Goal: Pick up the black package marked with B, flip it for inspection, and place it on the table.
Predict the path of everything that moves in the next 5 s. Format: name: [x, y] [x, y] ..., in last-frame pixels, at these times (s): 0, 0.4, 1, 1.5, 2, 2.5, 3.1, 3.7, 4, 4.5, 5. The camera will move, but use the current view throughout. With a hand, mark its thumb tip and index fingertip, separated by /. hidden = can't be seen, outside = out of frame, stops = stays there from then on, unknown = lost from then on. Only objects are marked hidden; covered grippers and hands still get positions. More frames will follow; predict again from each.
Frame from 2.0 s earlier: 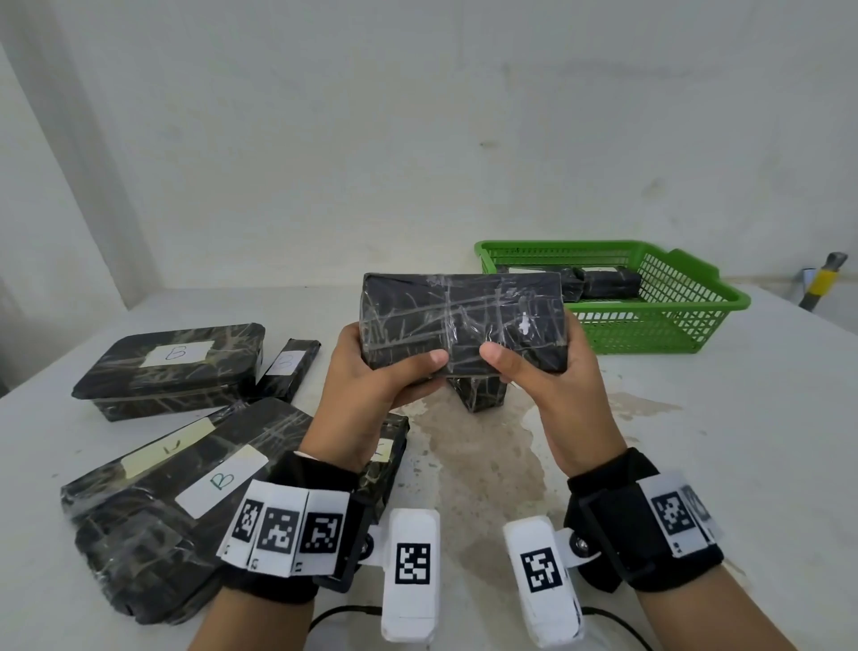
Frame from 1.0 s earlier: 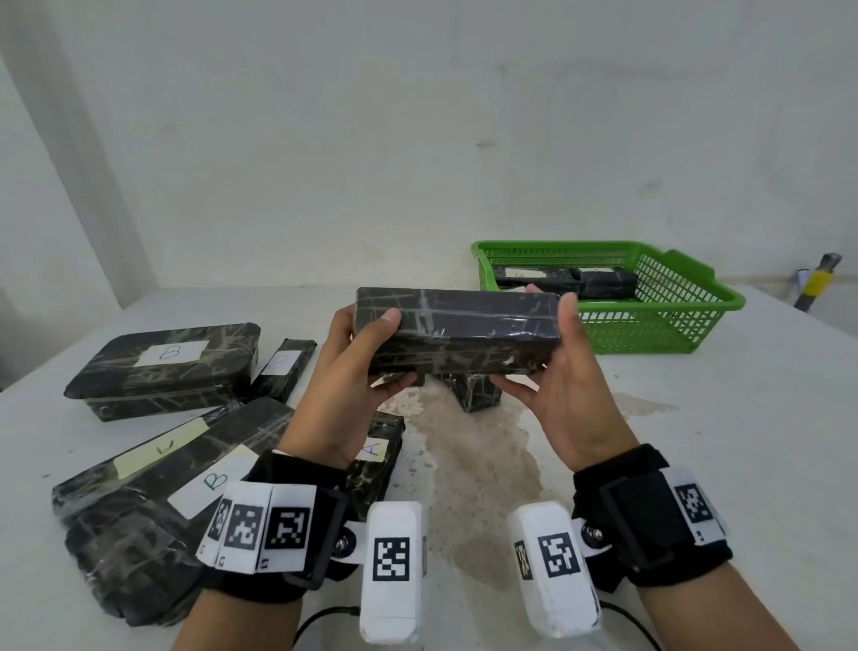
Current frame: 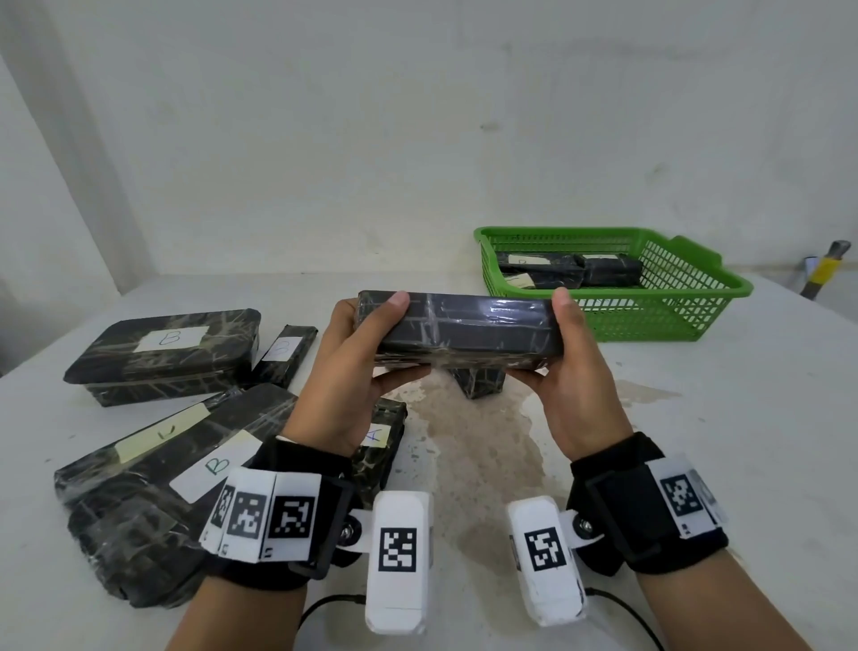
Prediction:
left hand: [402, 297]/[394, 308] [427, 318]/[398, 308] [448, 324]/[398, 293] [454, 320]/[409, 302] [438, 322]/[393, 304] [413, 304]/[356, 267] [380, 301]/[410, 309] [446, 321]/[446, 277] [448, 325]/[445, 294] [456, 324]/[444, 303] [460, 335]/[450, 307]
right hand: [558, 290]/[515, 303] [533, 300]/[526, 307] [490, 329]/[519, 293] [493, 328]/[522, 297] [529, 307]/[521, 299] [524, 307]/[530, 281] [548, 302]/[505, 266] [525, 310]/[487, 283] [520, 310]/[484, 292] [504, 322]/[483, 297] [490, 323]/[485, 305]

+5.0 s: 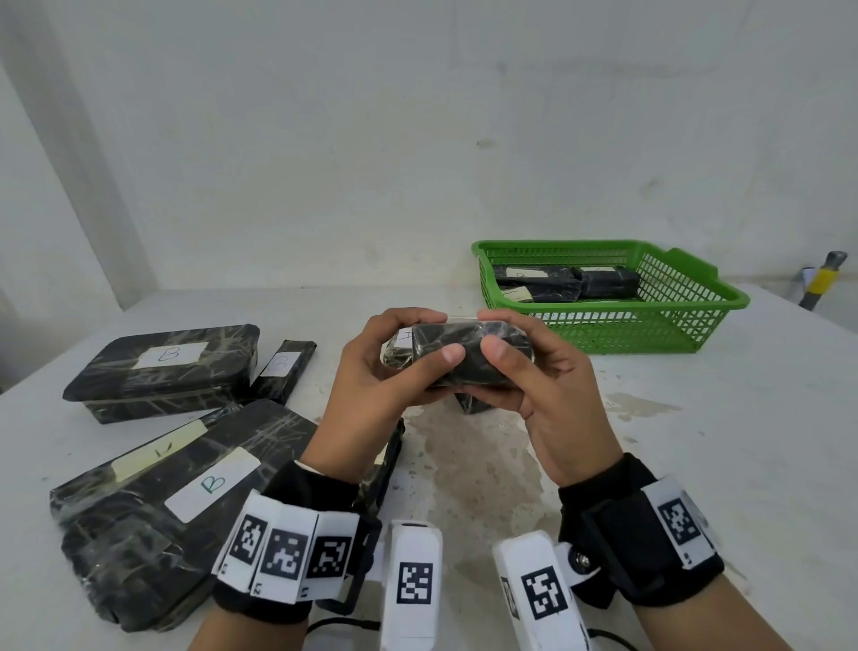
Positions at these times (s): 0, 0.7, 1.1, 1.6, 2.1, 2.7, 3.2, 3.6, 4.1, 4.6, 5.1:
larger black box-shaped package marked B: [468, 353] [466, 312] [469, 313] [434, 337] [446, 335] [471, 358] [474, 362] [474, 362] [436, 305] [477, 318] [586, 338]
left hand: [454, 351]/[445, 323] [441, 341]/[399, 279] [438, 375]/[426, 302] [407, 309]/[418, 278] [435, 333]/[439, 307] [448, 330]/[458, 325] [458, 347]/[459, 333] [457, 348]/[458, 331] [334, 292]/[394, 280] [381, 327]/[402, 330] [393, 342]/[398, 333]
right hand: [485, 340]/[479, 321] [479, 359]/[505, 295] [475, 351]/[494, 302] [467, 383]/[483, 324] [525, 317]/[471, 299] [522, 318]/[472, 330] [492, 332]/[482, 346] [479, 356]/[479, 345] [493, 353]/[528, 294] [553, 324]/[557, 314] [640, 315]/[647, 322]

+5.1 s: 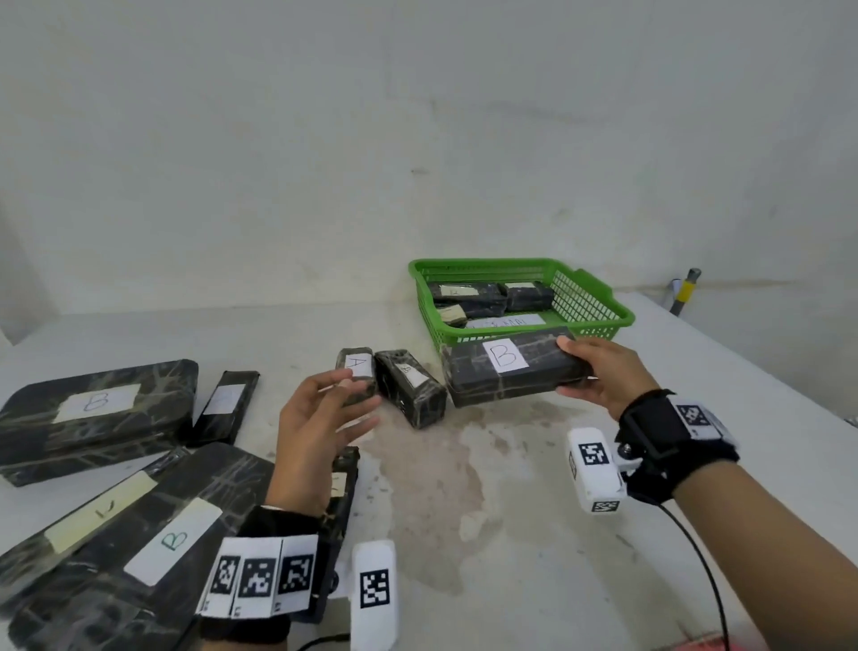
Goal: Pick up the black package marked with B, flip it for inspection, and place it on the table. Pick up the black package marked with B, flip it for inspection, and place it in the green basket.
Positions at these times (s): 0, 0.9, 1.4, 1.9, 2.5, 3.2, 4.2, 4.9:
larger black box-shaped package marked B: [515, 365] [502, 385] stops
small narrow black package marked B: [409, 387] [409, 387] [406, 386] [384, 371] [369, 381] [380, 399] [390, 389] [386, 381]
left hand: [349, 382]/[352, 372] [332, 387]/[335, 380] [332, 386]/[328, 377] [326, 363]/[316, 353] [324, 379]/[325, 342] [348, 378]/[353, 388] [380, 406]/[365, 372] [365, 392]/[362, 361]
right hand: [556, 342]/[562, 346] [517, 345]/[540, 345] [391, 408]/[424, 393] [404, 405]/[415, 368] [407, 373]/[400, 374] [411, 373]/[403, 384] [409, 397]/[412, 364] [439, 361]/[415, 340]

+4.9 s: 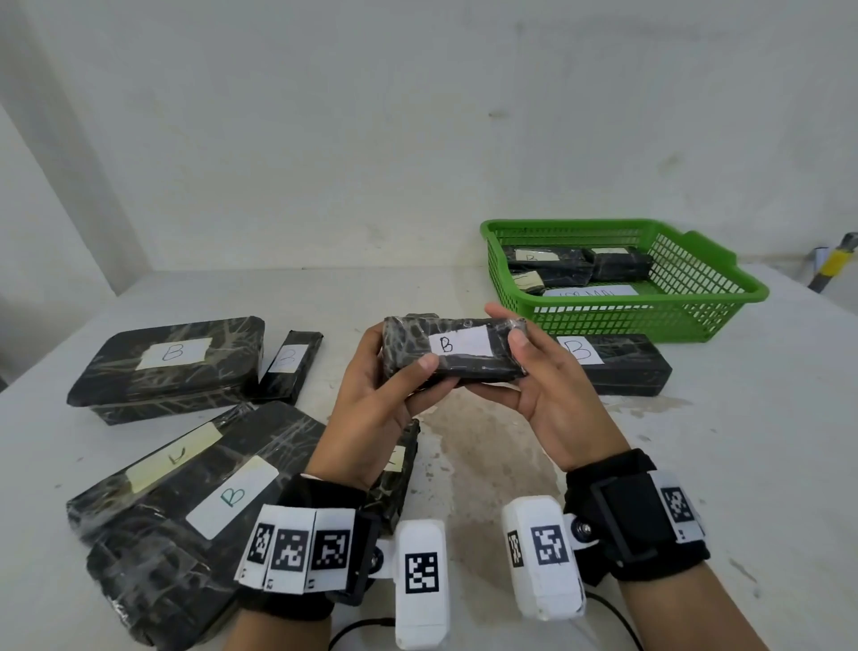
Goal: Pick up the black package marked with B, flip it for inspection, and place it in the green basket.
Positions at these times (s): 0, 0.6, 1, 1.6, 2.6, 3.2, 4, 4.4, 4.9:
small narrow black package marked B: [454, 349] [459, 363] [457, 348] [461, 359] [461, 372] [461, 358] [462, 355] [473, 359] [461, 361]
left hand: [429, 361]/[427, 326] [409, 341]/[425, 337] [387, 323]/[401, 321] [400, 328]/[424, 342] [440, 356]/[434, 348] [440, 359]/[427, 336] [403, 335]/[426, 342] [407, 329]/[421, 311] [422, 352]/[425, 323]
right hand: [518, 331]/[488, 305] [511, 326]/[488, 330] [489, 385]/[489, 306] [511, 339]/[486, 333] [481, 357]/[498, 371] [488, 365]/[493, 329] [518, 337]/[496, 322] [513, 342]/[520, 308] [520, 328]/[487, 334]

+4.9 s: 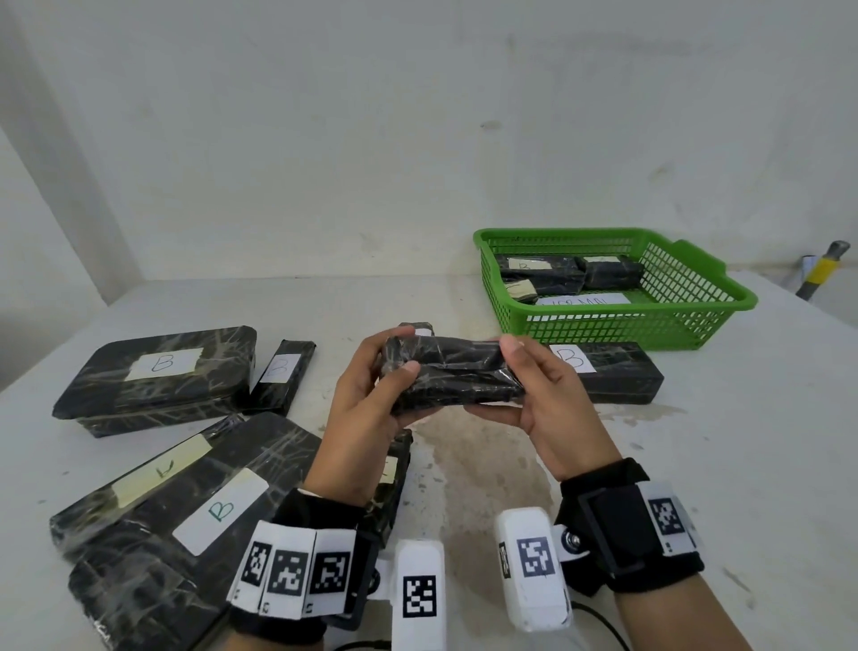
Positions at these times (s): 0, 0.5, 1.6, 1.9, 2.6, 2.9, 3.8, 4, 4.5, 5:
left hand: [413, 362]/[417, 333] [404, 353]/[415, 346] [403, 359]/[418, 356] [407, 360]/[418, 359] [434, 374]/[422, 348] [431, 387]/[418, 343] [405, 350]/[413, 345] [407, 355]/[421, 367] [410, 362]/[423, 371] [424, 365]/[432, 374]
right hand: [511, 338]/[479, 344] [504, 346]/[478, 358] [476, 362]/[479, 364] [482, 365]/[489, 377] [483, 368]/[485, 358] [515, 332]/[475, 334] [503, 349]/[493, 355] [501, 348]/[489, 361] [475, 365]/[476, 375] [467, 369]/[489, 383]

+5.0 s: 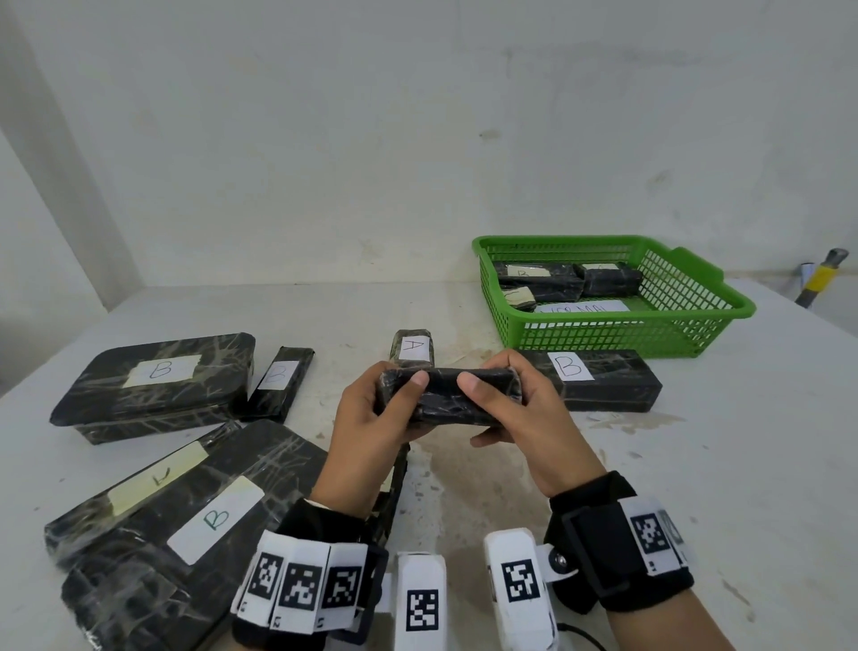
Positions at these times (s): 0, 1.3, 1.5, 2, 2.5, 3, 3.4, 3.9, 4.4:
small narrow black package marked B: [449, 396] [448, 375] [451, 376] [446, 378] [445, 374] [448, 343] [438, 357] [449, 363] [451, 381]
left hand: [420, 372]/[428, 381] [378, 351]/[417, 356] [383, 359]/[415, 369] [397, 373]/[414, 372] [408, 370]/[418, 361] [406, 350]/[384, 325] [429, 371]/[428, 342] [442, 386]/[436, 346] [436, 383]/[437, 371]
right hand: [463, 377]/[485, 391] [483, 365]/[475, 333] [482, 367]/[482, 328] [463, 390]/[476, 334] [479, 357]/[472, 341] [504, 365]/[490, 350] [490, 369]/[485, 352] [472, 372]/[463, 347] [470, 372]/[464, 368]

